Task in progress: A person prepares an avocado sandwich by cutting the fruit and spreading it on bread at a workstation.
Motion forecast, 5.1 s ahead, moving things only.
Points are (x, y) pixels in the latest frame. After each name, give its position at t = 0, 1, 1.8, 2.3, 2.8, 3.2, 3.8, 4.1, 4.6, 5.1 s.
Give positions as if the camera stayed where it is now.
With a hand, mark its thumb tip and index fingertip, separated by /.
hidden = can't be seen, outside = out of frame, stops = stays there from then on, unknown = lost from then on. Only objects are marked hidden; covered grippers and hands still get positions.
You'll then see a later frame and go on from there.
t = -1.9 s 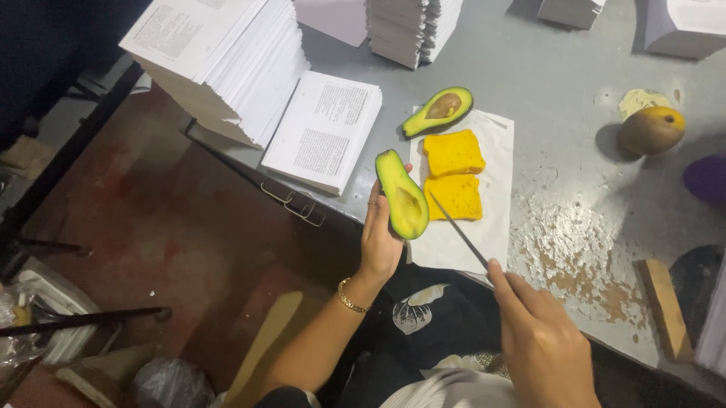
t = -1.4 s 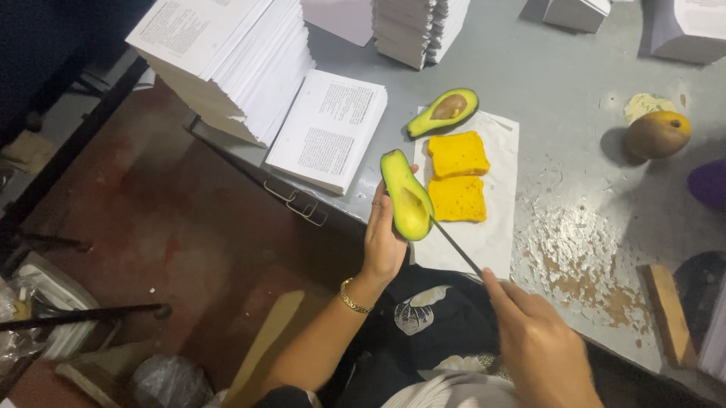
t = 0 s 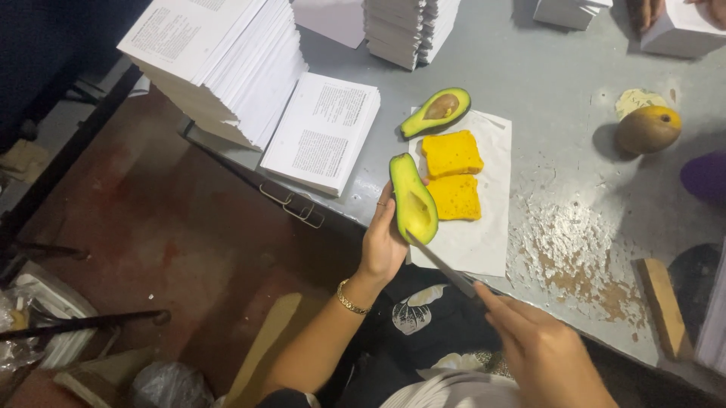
avocado half without pit: (413, 201) (420, 207) (424, 212) (426, 215) (427, 216) (427, 217) (427, 217) (429, 220) (428, 221) (422, 223)
kitchen knife: (459, 281) (454, 281) (462, 264) (468, 260) (475, 260) (483, 256) (486, 260) (495, 249) (497, 247) (523, 241)
left hand: (392, 198)/(403, 172) (398, 193)/(422, 176) (404, 197)/(428, 179) (406, 199)/(430, 182) (407, 200)/(430, 183) (407, 201)/(431, 185) (408, 203)/(431, 187) (409, 204)/(432, 189) (409, 204)/(432, 190) (399, 197)/(431, 196)
right hand: (498, 329)/(479, 283) (506, 326)/(469, 288) (516, 318)/(480, 277) (509, 312)/(484, 272) (512, 313)/(491, 271) (519, 311)/(499, 270) (519, 311)/(501, 271) (527, 300)/(512, 262) (529, 299)/(512, 260) (571, 279)/(542, 254)

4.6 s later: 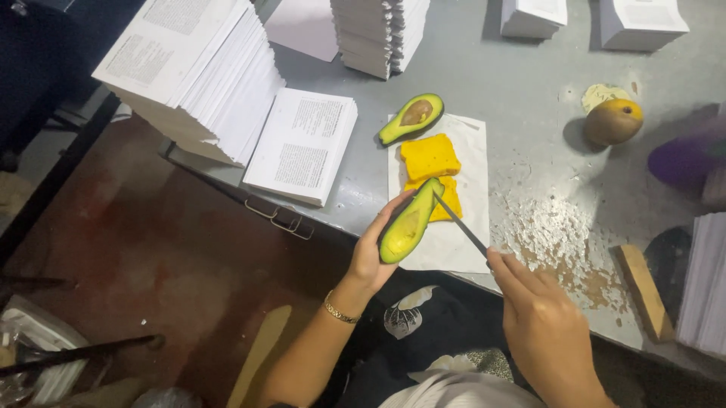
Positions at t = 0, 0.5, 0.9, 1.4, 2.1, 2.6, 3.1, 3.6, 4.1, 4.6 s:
avocado half without pit: (410, 222) (404, 225) (394, 226) (394, 227) (396, 228) (397, 228) (398, 223) (396, 217) (393, 216) (389, 217)
kitchen knife: (476, 243) (499, 234) (497, 249) (493, 252) (490, 252) (483, 256) (473, 255) (456, 256) (444, 258) (440, 262)
left hand: (389, 207)/(411, 192) (379, 201)/(411, 198) (365, 195)/(402, 198) (367, 198)/(404, 199) (371, 200)/(405, 201) (373, 200)/(408, 202) (371, 200)/(405, 197) (369, 202)/(398, 189) (365, 202)/(392, 189) (359, 199)/(390, 192)
right hand: (510, 290)/(491, 254) (547, 268)/(518, 246) (545, 286)/(516, 261) (542, 289)/(511, 264) (534, 287)/(507, 259) (520, 292)/(502, 258) (501, 289)/(490, 257) (480, 290)/(472, 259) (466, 293)/(458, 261) (466, 298)/(455, 265)

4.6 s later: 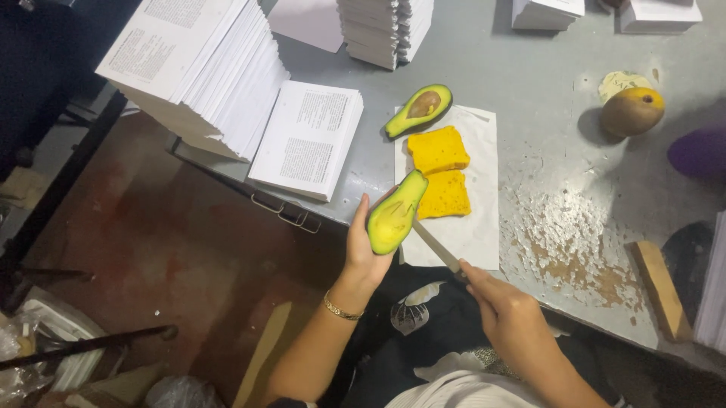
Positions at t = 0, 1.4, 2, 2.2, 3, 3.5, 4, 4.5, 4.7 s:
avocado half without pit: (396, 214) (382, 207) (378, 203) (376, 204) (425, 223) (398, 215) (379, 215) (415, 219) (424, 235)
kitchen knife: (448, 260) (421, 280) (419, 283) (417, 283) (473, 280) (461, 273) (430, 274) (468, 266) (489, 272)
left hand: (365, 196)/(397, 189) (350, 202)/(374, 181) (339, 210)/(363, 181) (335, 220)/(358, 183) (400, 213)/(418, 198) (359, 199)/(394, 190) (338, 216)/(374, 195) (387, 205)/(410, 199) (414, 213)/(433, 208)
right hand: (475, 296)/(463, 264) (445, 306)/(432, 281) (444, 305)/(427, 284) (444, 307)/(425, 285) (502, 304)/(484, 278) (484, 291)/(467, 273) (451, 296)/(439, 274) (494, 285)/(478, 265) (517, 291)/(498, 271)

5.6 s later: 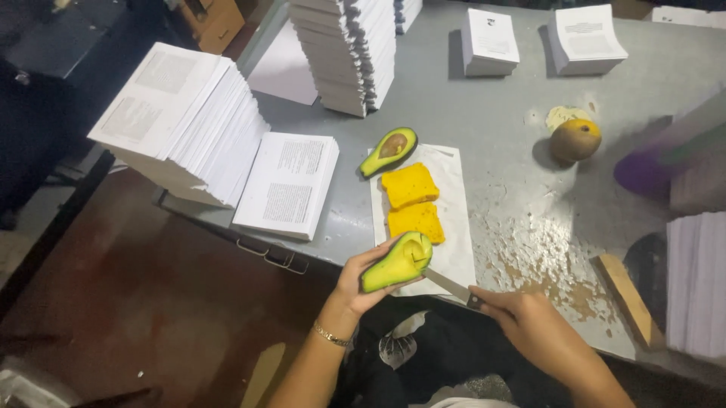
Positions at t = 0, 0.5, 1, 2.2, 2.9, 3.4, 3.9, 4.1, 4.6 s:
avocado half without pit: (398, 262) (393, 253) (386, 248) (385, 247) (373, 245) (362, 241) (351, 238) (365, 237) (383, 235)
kitchen knife: (459, 291) (439, 288) (424, 288) (427, 287) (406, 296) (399, 305) (395, 310) (405, 304) (420, 297)
left hand: (390, 246)/(410, 234) (384, 241)/(394, 222) (374, 241)/(380, 215) (373, 241)/(377, 214) (359, 243)/(356, 213) (348, 243)/(343, 212) (336, 244)/(329, 216) (339, 240)/(346, 212) (351, 229)/(381, 213)
right hand: (486, 311)/(469, 289) (464, 309)/(451, 289) (445, 309)/(435, 289) (451, 308)/(437, 290) (424, 322)/(414, 294) (419, 332)/(409, 303) (418, 333)/(403, 309) (427, 330)/(416, 303) (435, 323)/(428, 294)

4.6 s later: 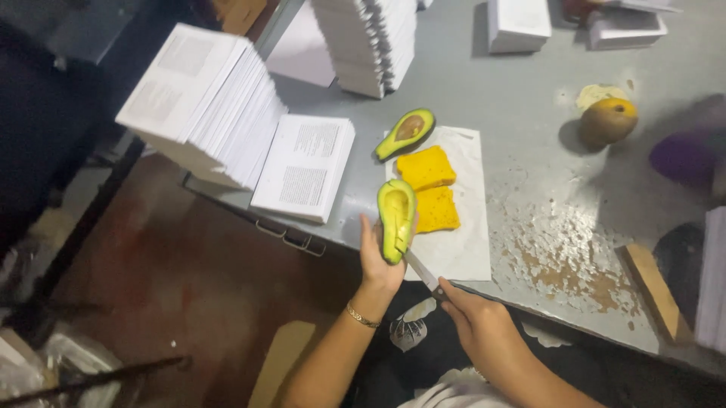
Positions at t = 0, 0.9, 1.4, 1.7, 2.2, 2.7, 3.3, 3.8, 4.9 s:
avocado half without pit: (396, 220) (404, 215) (400, 215) (398, 217) (394, 212) (386, 184) (385, 220) (390, 244) (413, 221)
kitchen knife: (431, 282) (450, 275) (444, 278) (442, 278) (446, 273) (485, 250) (458, 195) (475, 209) (438, 262)
yellow bread slice: (434, 210) (434, 210) (434, 210) (434, 210) (434, 210) (434, 210) (430, 208) (438, 229) (442, 225)
left hand: (364, 213)/(395, 198) (384, 209)/(403, 188) (381, 212)/(399, 187) (378, 214)/(395, 187) (375, 208)/(394, 188) (368, 178)/(387, 162) (363, 209)/(381, 196) (371, 231)/(389, 217) (403, 220)/(396, 202)
right hand: (445, 308)/(439, 280) (469, 299)/(459, 275) (463, 294)/(449, 276) (460, 294)/(446, 275) (464, 284)/(447, 271) (511, 269)/(496, 246) (460, 217)/(465, 203) (478, 236)/(483, 221) (454, 294)/(446, 264)

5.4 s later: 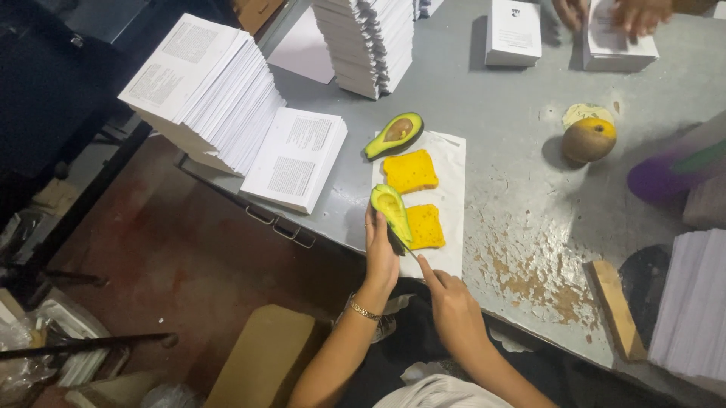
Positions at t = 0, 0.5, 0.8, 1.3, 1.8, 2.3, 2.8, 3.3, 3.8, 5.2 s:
avocado half without pit: (391, 218) (399, 219) (400, 220) (394, 225) (386, 228) (382, 232) (378, 236) (375, 237) (382, 240) (384, 239)
kitchen knife: (414, 256) (434, 251) (444, 245) (455, 243) (458, 233) (446, 234) (459, 222) (462, 220) (457, 212) (484, 207)
left hand: (379, 214)/(375, 199) (398, 213)/(384, 197) (404, 212)/(381, 195) (404, 215)/(380, 196) (393, 217)/(373, 203) (383, 220)/(366, 209) (377, 222)/(362, 213) (374, 230)/(362, 217) (378, 229)/(363, 220) (380, 231)/(370, 218)
right hand: (438, 292)/(421, 258) (462, 283)/(441, 253) (470, 268)/(448, 248) (484, 258)/(462, 247) (493, 247)/(470, 237) (479, 241)/(455, 237) (498, 225)/(469, 221) (509, 225)/(471, 217) (493, 216)/(464, 212) (524, 223)/(492, 207)

